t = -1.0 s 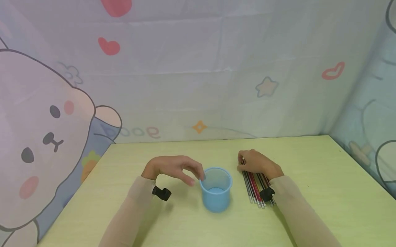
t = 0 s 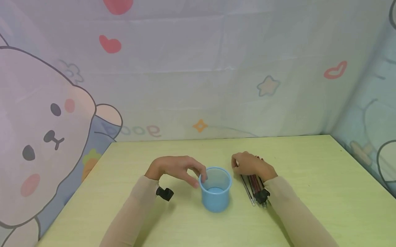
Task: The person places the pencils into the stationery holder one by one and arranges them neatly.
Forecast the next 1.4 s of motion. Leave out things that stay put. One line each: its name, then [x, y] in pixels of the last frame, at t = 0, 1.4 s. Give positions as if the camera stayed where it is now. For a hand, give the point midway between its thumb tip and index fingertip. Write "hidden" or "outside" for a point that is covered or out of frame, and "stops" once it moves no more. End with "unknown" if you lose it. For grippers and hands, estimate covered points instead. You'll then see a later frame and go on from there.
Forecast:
dark blue striped pencil: [244, 183] [226, 146]
right hand: [232, 165] [224, 134]

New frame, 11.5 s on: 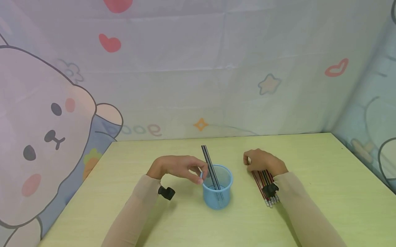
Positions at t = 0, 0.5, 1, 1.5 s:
red striped pencil: [259, 185] [255, 185] [250, 180] [248, 170]
right hand: [243, 164] [238, 167] [233, 161] [233, 150]

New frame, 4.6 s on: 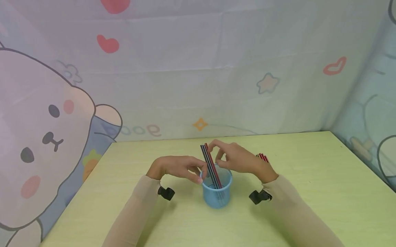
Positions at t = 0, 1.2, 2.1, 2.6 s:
red striped pencil: hidden [263, 184] [258, 180] [245, 165]
right hand: [211, 156] [247, 165] [241, 163] [232, 149]

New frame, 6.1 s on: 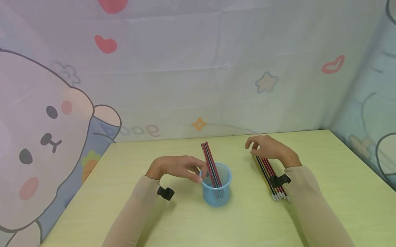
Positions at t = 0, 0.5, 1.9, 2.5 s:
yellow pencil: [264, 177] [265, 178] [243, 152] [227, 145]
right hand: [244, 149] [248, 160] [236, 135] [224, 130]

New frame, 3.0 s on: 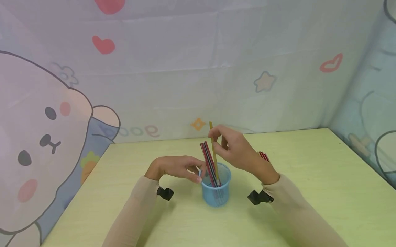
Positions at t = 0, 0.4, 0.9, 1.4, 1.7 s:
yellow pencil: [215, 155] [210, 170] stops
right hand: [210, 140] [204, 156] [208, 163] [225, 146] [236, 146]

